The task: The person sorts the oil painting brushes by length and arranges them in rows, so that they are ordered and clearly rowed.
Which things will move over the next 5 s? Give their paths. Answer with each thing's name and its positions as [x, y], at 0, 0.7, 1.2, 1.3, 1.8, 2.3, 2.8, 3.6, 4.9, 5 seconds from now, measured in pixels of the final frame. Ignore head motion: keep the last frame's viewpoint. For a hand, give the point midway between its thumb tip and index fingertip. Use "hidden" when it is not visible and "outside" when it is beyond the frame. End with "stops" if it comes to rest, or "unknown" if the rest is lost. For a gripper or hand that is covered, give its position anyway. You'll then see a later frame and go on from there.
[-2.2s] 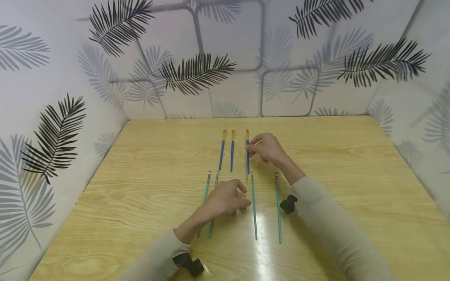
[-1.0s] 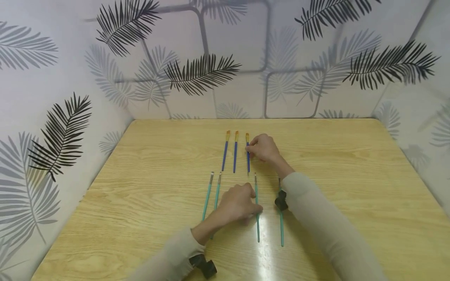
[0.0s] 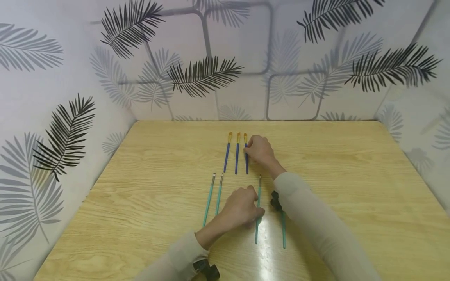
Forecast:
long teal paintbrush: [259, 210] [259, 210] [259, 209] [259, 209] [258, 208] [257, 205] [251, 202] [244, 204] [232, 207] [232, 207]
left hand: [257, 201] [257, 202] [255, 203] [255, 203] [254, 205] [251, 200] [251, 194] [244, 195] [234, 200] [234, 200]
right hand: [246, 148] [252, 146] [259, 143] [261, 143] [267, 150] [270, 154] [274, 160] [280, 168] [282, 191] [281, 192]

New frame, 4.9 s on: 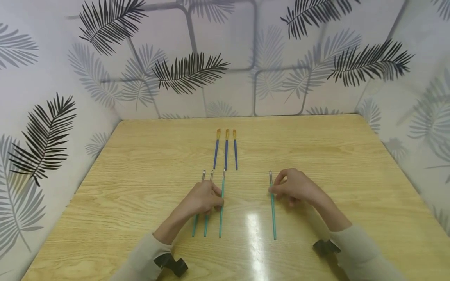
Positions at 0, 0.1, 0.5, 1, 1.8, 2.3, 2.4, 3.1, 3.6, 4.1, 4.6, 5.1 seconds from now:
long teal paintbrush: [273, 205] [273, 205] [273, 205] [273, 204] [274, 201] [274, 201] [274, 202] [274, 201] [269, 196] [259, 196] [247, 201] [239, 204]
right hand: [270, 185] [270, 186] [268, 189] [270, 194] [273, 194] [273, 195] [273, 195] [270, 190] [265, 185] [257, 186] [246, 190] [239, 194]

